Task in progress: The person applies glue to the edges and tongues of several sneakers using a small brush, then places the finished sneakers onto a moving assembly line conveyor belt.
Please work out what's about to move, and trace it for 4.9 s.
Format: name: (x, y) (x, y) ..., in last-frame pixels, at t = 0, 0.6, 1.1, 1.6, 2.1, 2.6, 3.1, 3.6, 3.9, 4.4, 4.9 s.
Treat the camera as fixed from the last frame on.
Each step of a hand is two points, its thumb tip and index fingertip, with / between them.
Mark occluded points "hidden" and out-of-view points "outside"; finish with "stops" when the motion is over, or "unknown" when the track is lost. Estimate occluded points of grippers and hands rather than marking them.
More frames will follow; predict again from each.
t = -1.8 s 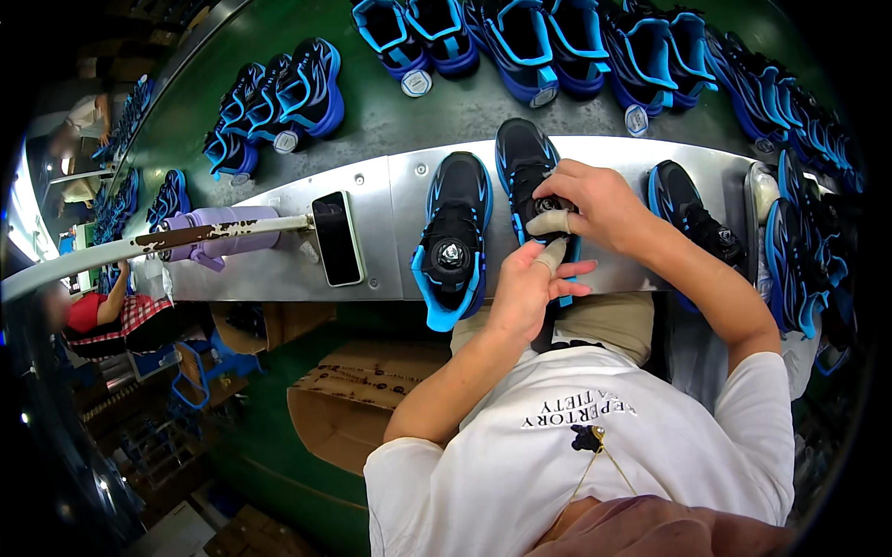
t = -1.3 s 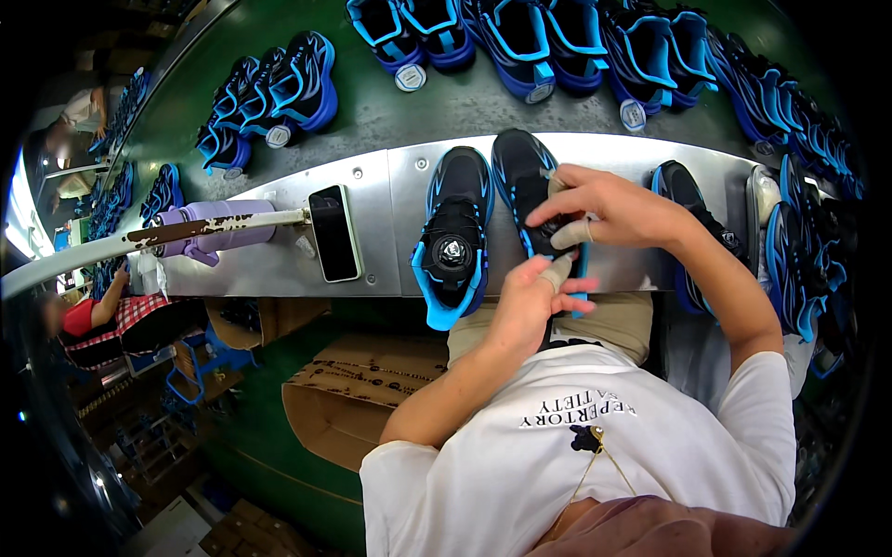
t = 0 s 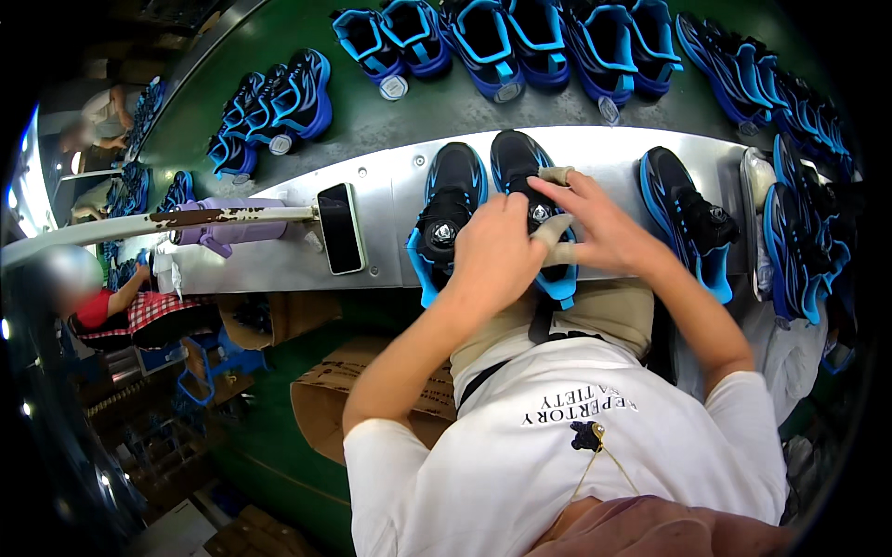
black and blue sneaker: (446, 216) (446, 216) (446, 216) (456, 213) (471, 233) (481, 238) (483, 239) (483, 240) (483, 240) (481, 240) (472, 224)
left hand: (554, 221)/(519, 222) (557, 221)/(529, 213) (541, 280)/(546, 262) (480, 225)/(468, 208) (477, 249)/(472, 213) (492, 246)/(486, 219) (490, 251)/(483, 213) (498, 261)/(492, 216) (503, 260)/(490, 221) (502, 258)/(486, 236) (492, 269)/(494, 249)
right hand: (547, 261)/(536, 183) (542, 244)/(536, 178) (556, 241)/(533, 195) (546, 227)/(541, 190) (440, 188)/(435, 163) (439, 189)/(433, 171) (440, 180)/(433, 161) (441, 180)/(435, 161) (441, 179)/(433, 161) (443, 176)/(438, 160) (439, 165)/(432, 143)

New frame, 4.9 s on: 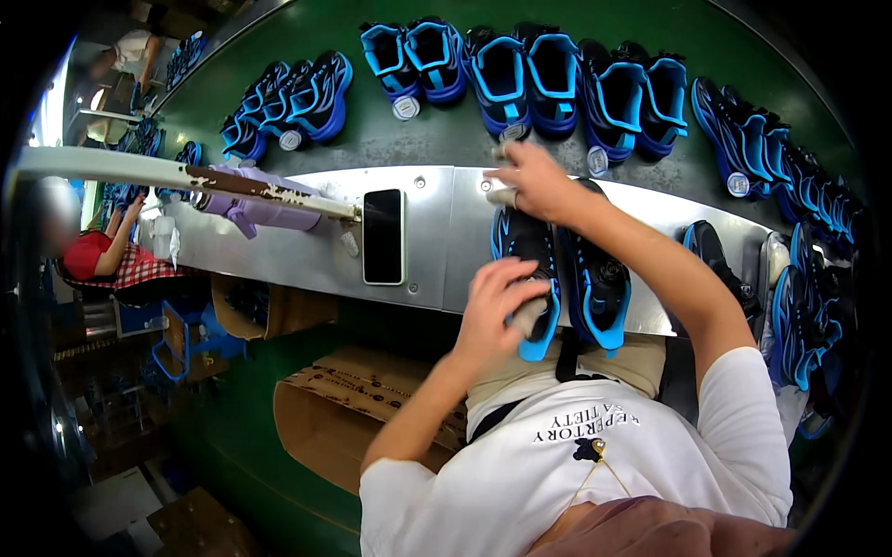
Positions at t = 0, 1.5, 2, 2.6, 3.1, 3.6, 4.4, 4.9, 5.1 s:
black and blue sneaker: (527, 265) (457, 76) stops
black and blue sneaker: (392, 64) (370, 64) (344, 108) (524, 295) (525, 287) (546, 291) (577, 309) (604, 296) (617, 299)
black and blue sneaker: (438, 60) (418, 56) (366, 51) (615, 333) (622, 345) (624, 337) (670, 358) (712, 326) (722, 330)
left hand: (536, 312)/(542, 292) (410, 92)/(403, 64) (400, 86)/(361, 96) (576, 316)/(566, 282) (557, 282)/(572, 250) (576, 292)/(576, 285) (588, 293)/(585, 277) (582, 284)/(580, 274) (584, 291)/(586, 280)
right hand: (491, 195)/(487, 171) (520, 173)/(512, 106) (551, 111)/(550, 85) (634, 288)/(599, 254) (624, 301)/(597, 271) (636, 296)/(610, 275) (630, 311)/(619, 284) (618, 304)/(618, 286) (624, 306)/(611, 286)

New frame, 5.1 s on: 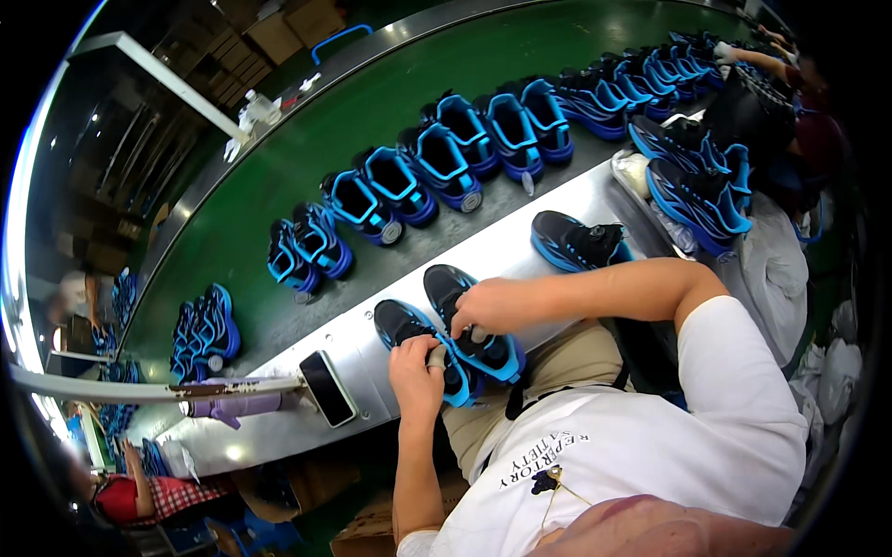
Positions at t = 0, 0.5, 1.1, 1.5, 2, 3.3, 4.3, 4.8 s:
black and blue sneaker: (422, 350) (426, 348) (431, 342) (436, 339) (438, 338) (442, 334) (450, 338) (450, 340)
black and blue sneaker: (471, 322) (474, 319) (479, 316) (484, 313) (486, 311) (490, 309) stops
left hand: (439, 350)/(433, 342) (429, 350)/(420, 333) (440, 346)/(436, 337) (453, 343)/(447, 328) (461, 355)/(444, 330) (454, 334)/(439, 323) (461, 341)/(442, 319) (470, 335)/(439, 333)
right hand: (476, 340)/(458, 333) (474, 344)/(455, 328) (489, 329)/(477, 313) (493, 327)/(484, 310) (496, 325)/(481, 308) (483, 285)/(465, 267) (419, 303)/(403, 282) (418, 303)/(403, 283)

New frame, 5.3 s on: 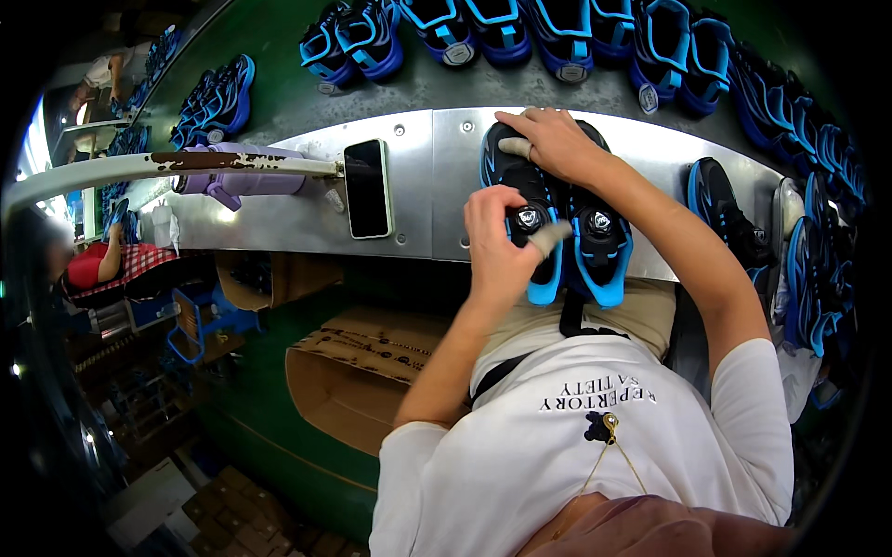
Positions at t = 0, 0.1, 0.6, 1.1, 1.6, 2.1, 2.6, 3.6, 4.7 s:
left hand: (556, 233)/(523, 203) (551, 223)/(517, 203) (546, 225)/(517, 211) (548, 234)/(533, 214) (548, 296)/(551, 267) (579, 299)/(579, 264) (592, 284)/(599, 245) (604, 275)/(608, 263) (586, 301)/(592, 289)
right hand: (507, 146)/(501, 114) (507, 146)/(501, 115) (508, 145)/(500, 115) (507, 146)/(499, 120) (605, 248)/(581, 210) (620, 244)/(607, 189) (620, 268)/(617, 242) (614, 213)/(616, 178) (595, 247)/(583, 207)

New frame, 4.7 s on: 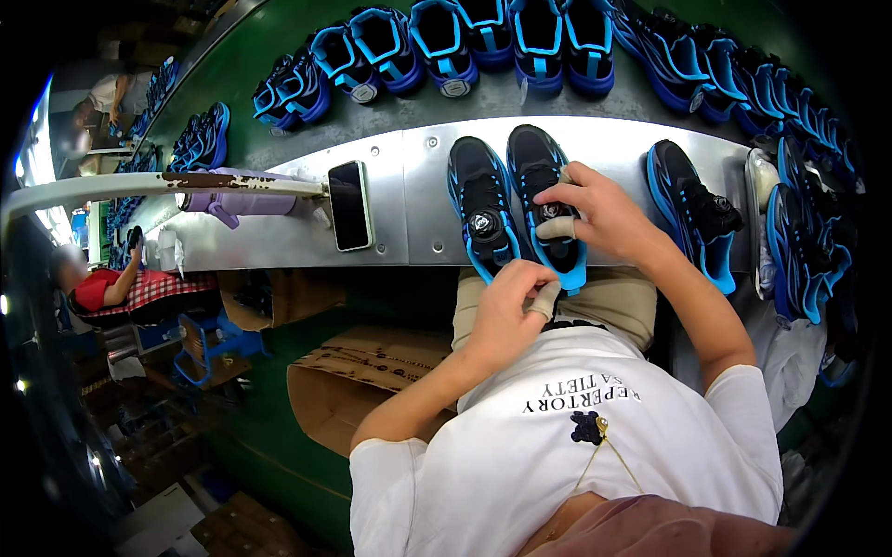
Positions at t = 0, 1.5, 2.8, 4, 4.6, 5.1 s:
black and blue sneaker: (484, 212) (413, 106) (406, 23) stops
black and blue sneaker: (548, 206) (488, 103) (449, 9) stops
pair of black and blue sneakers: (365, 54) (365, 54) (382, 121) (248, 248) stops
black and blue sneaker: (442, 43) (494, 21) (555, 182) (506, 213) (520, 208) (520, 210)
black and blue sneaker: (488, 29) outside (626, 150) (568, 193) (580, 197) (584, 201)
left hand: (547, 290)/(551, 277) (498, 190)/(484, 158) (357, 159)/(346, 144) (492, 246)/(459, 196) (516, 236)/(543, 206) (537, 249)/(547, 215)
right hand: (551, 238)/(536, 202) (537, 80)/(548, 48) (616, 264)/(613, 229) (602, 264)/(591, 217) (596, 212)/(571, 186) (596, 232)/(579, 194)

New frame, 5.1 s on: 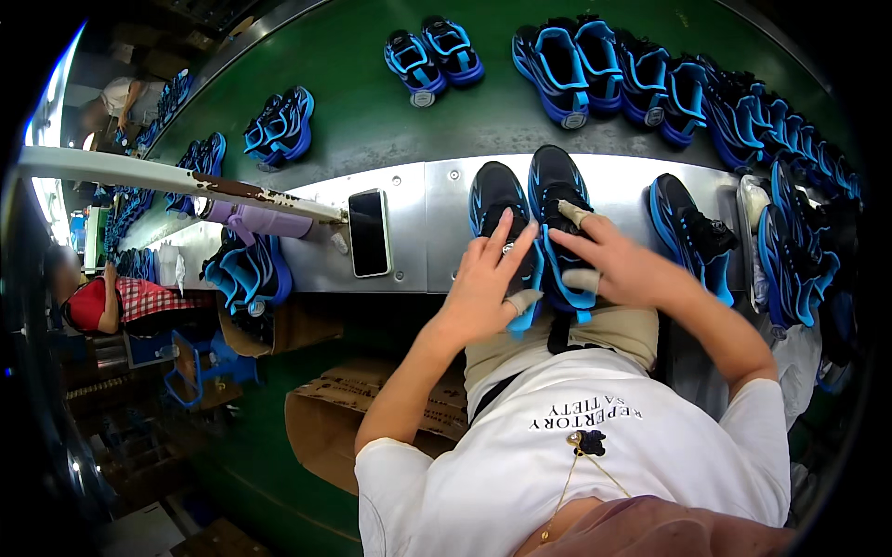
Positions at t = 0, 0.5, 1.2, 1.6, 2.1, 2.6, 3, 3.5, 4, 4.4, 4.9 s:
left hand: (520, 278)/(529, 246) (526, 264)/(526, 244) (525, 263)/(527, 239) (532, 268)/(536, 251) (577, 261)/(586, 256) (569, 267)/(581, 265) (569, 268)/(584, 267) (575, 287)/(589, 287) (549, 292)/(555, 285) (526, 263)/(518, 235) (525, 271)/(524, 231)
right hand: (576, 258)/(558, 223) (574, 257)/(565, 230) (569, 251)/(568, 226) (569, 248)/(568, 226) (572, 245)/(565, 221) (572, 253)/(559, 229) (570, 253)/(562, 231) (579, 272)/(556, 246) (576, 228)/(568, 203) (475, 200)/(470, 170) (472, 199)/(464, 173)

